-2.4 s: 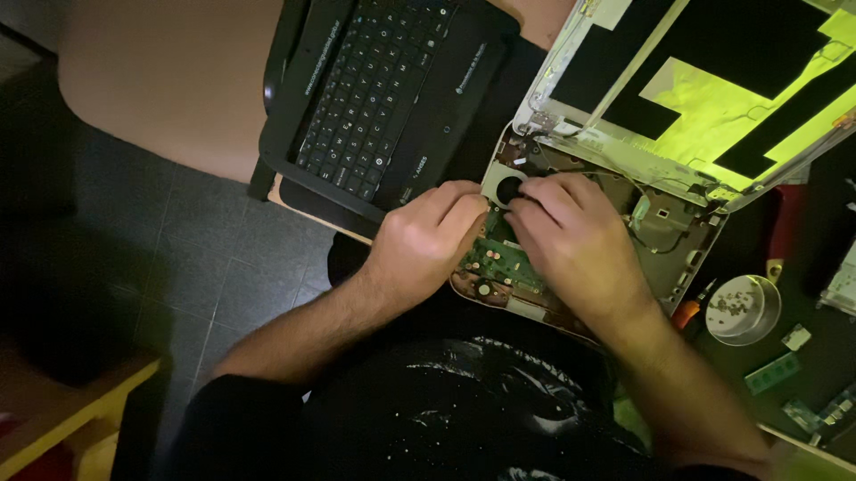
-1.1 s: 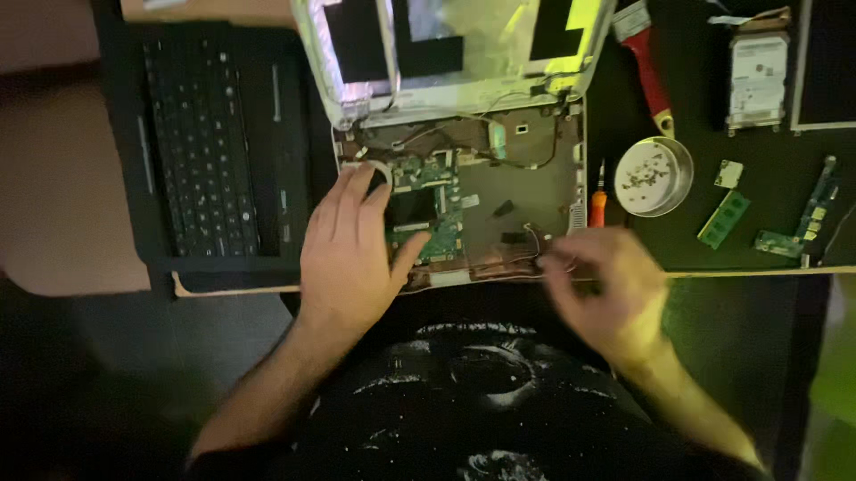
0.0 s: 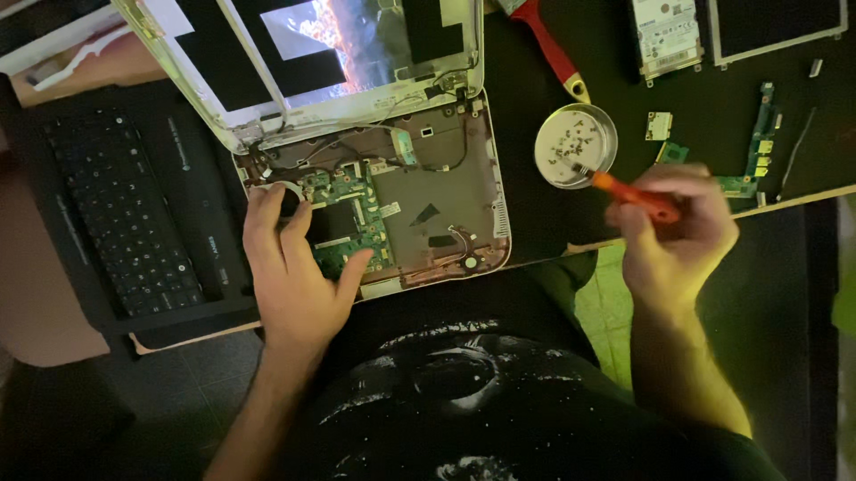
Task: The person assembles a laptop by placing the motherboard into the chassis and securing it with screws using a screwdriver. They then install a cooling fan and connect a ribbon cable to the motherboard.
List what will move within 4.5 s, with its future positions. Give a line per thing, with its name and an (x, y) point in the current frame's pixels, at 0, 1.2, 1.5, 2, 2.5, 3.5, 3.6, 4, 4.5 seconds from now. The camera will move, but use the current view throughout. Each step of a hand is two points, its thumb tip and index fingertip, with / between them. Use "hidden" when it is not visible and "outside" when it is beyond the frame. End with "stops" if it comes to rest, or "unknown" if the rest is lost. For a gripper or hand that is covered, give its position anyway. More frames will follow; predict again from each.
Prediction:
orange-handled screwdriver: (626, 194) (643, 172) (644, 171) (662, 174) (603, 181) (463, 198) (463, 199) (467, 226) (466, 241)
tiny metal screw: hidden hidden hidden (577, 158) (524, 211) (390, 246) (389, 246) (391, 254) (387, 245)
left hand: (372, 246)/(307, 207) (376, 235)/(333, 204) (375, 238)/(333, 204) (375, 235)/(333, 206) (382, 243)/(326, 205) (385, 249)/(381, 246) (382, 247)/(381, 244) (388, 254)/(400, 250) (388, 247)/(404, 247)
right hand: (630, 195)/(639, 188) (619, 156)/(650, 154) (627, 160)/(653, 155) (647, 156)/(671, 154) (619, 164)/(623, 155) (446, 205)/(470, 177) (445, 205)/(469, 177) (441, 237)/(479, 208) (446, 259)/(487, 234)

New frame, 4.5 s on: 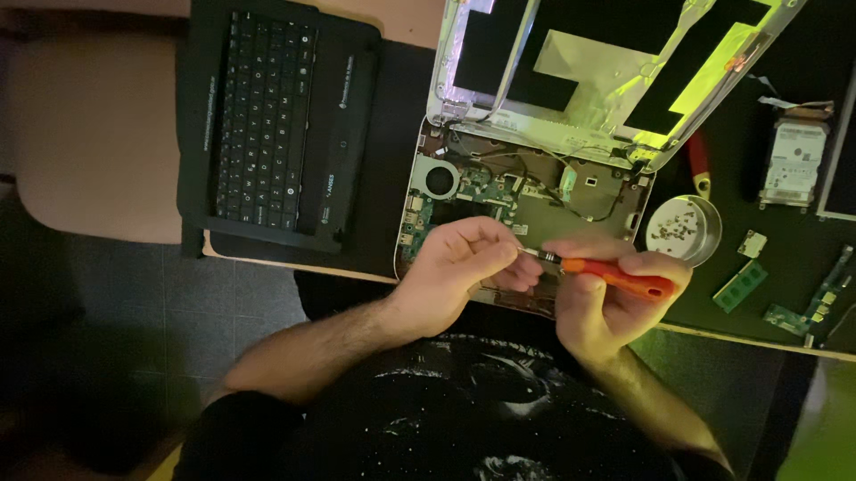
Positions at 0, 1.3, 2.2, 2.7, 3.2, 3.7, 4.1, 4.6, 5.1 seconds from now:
orange-handled screwdriver: (605, 273) (481, 136) (438, 127) (436, 130) (439, 135) (422, 142) (420, 144) (417, 146) (414, 148)
left hand: (512, 249)/(522, 255) (465, 257)/(440, 190) (473, 262)/(435, 193) (472, 258)/(434, 196) stops
right hand: (589, 281)/(629, 273) (451, 149)/(479, 100) (424, 133)/(432, 92) (422, 136)/(422, 93) (424, 151)/(431, 117) (410, 147)/(448, 130) (451, 155)/(421, 149) (467, 144)/(415, 142) (479, 130)/(442, 135)

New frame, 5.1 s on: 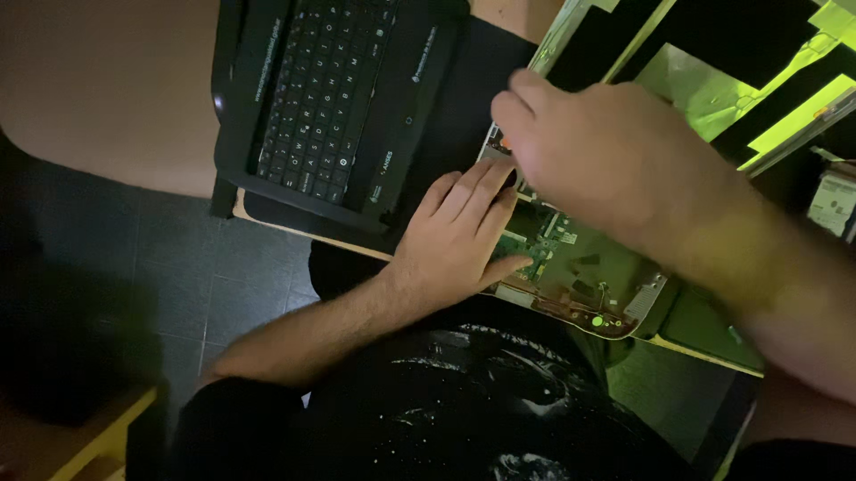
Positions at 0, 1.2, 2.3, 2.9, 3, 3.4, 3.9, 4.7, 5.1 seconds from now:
right hand: (581, 135)/(542, 133) (520, 145)/(523, 128) (557, 132)/(527, 137) (548, 144)/(522, 150) (529, 144)/(516, 144) (532, 137)/(522, 140) (537, 137)/(527, 147) (508, 143)/(508, 133) (521, 142)/(525, 141)

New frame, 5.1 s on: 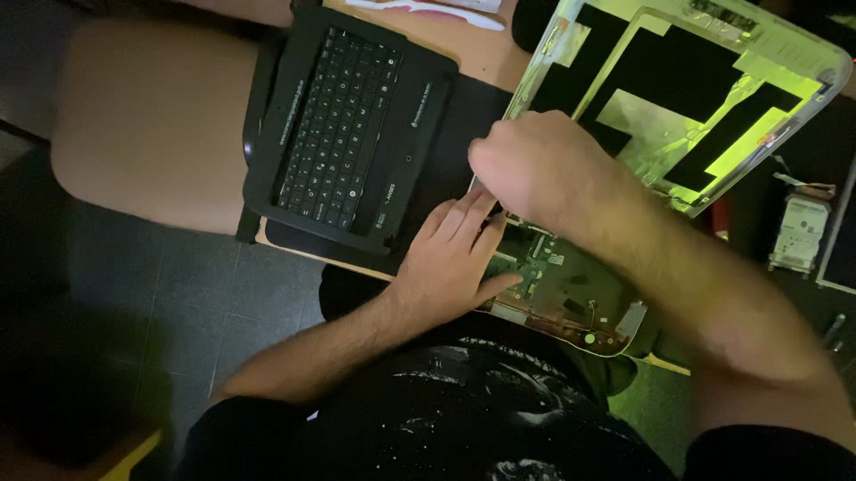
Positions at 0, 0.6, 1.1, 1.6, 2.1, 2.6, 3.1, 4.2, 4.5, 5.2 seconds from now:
orange-handled screwdriver: hidden hidden (541, 198) (569, 234) (553, 220) (513, 220) hidden hidden hidden hidden
left hand: (521, 277)/(502, 215) (524, 276)/(504, 215) (508, 287)/(488, 217) (503, 289)/(481, 222) (500, 289)/(480, 224) (501, 288)/(477, 226) (500, 291)/(479, 221) (499, 287)/(477, 226) (502, 286)/(473, 237) (500, 283)/(472, 243)
right hand: (505, 175)/(509, 174) (500, 176)/(506, 170) (520, 202)/(540, 201) (540, 228)/(543, 219) (549, 225)/(543, 225) (506, 222)/(502, 224) (527, 231)/(505, 217) (506, 230)/(495, 218) (515, 221)/(503, 236) (494, 238)/(492, 230)

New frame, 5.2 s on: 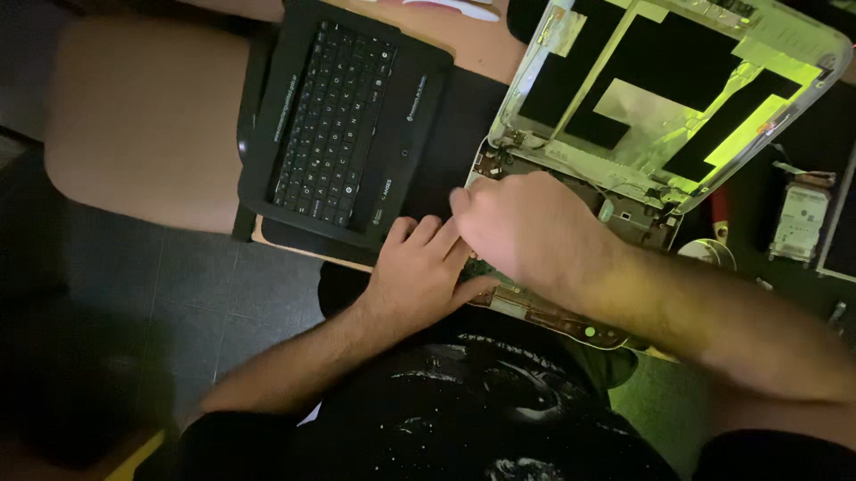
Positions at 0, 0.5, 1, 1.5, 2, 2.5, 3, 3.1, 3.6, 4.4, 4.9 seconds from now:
orange-handled screwdriver: hidden hidden hidden hidden hidden hidden hidden hidden hidden (561, 225) (590, 217)
left hand: (497, 278)/(468, 239) (495, 280)/(470, 235) (497, 279)/(467, 237) (495, 280)/(467, 237) (492, 280)/(472, 233) (494, 285)/(470, 232) (497, 285)/(471, 229) (494, 286)/(470, 230) (495, 284)/(474, 221) (496, 274)/(480, 218) (517, 282)/(495, 212)
right hand: (490, 232)/(487, 225) (498, 217)/(496, 227) (501, 218)/(498, 233) (496, 226)/(489, 227) (515, 220)/(499, 230) (490, 220)/(487, 217) (487, 219)/(492, 217) (492, 223)/(485, 216) (483, 212)/(490, 200) (539, 230)/(541, 224) (566, 212)/(571, 209)

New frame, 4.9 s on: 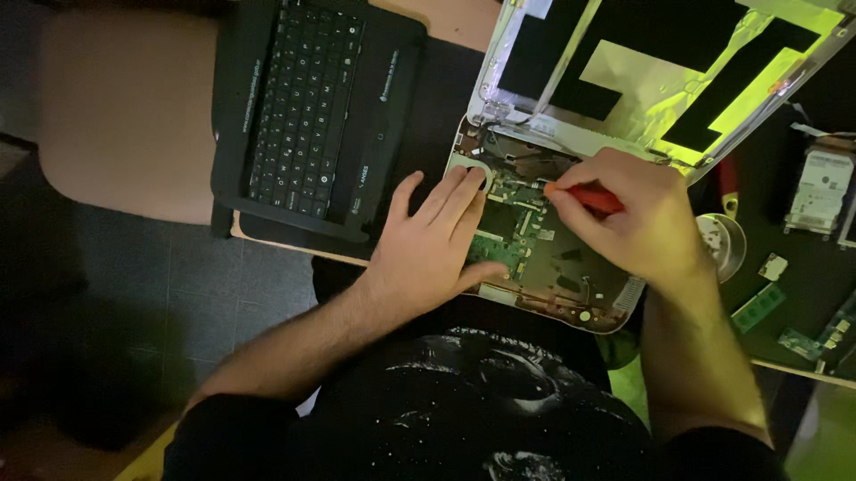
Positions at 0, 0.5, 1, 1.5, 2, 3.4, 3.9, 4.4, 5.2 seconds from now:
orange-handled screwdriver: (578, 196) (573, 187) (588, 182) (587, 188) (590, 187) (597, 182) stops
left hand: (505, 269)/(479, 195) (507, 255)/(483, 194) (509, 176)/(492, 176) (507, 169)/(498, 180) (498, 169)/(507, 177) (495, 168)/(502, 164) (488, 172)/(501, 160) (504, 180)/(503, 173) (480, 174)/(497, 162)
right hand: (552, 192)/(557, 188) (549, 184)/(552, 178) (570, 169)/(572, 156) (567, 175)/(569, 164) (567, 176)/(568, 166) (578, 176)/(579, 159) (576, 177)/(581, 158) (577, 175)/(580, 162) (580, 179)/(583, 173)

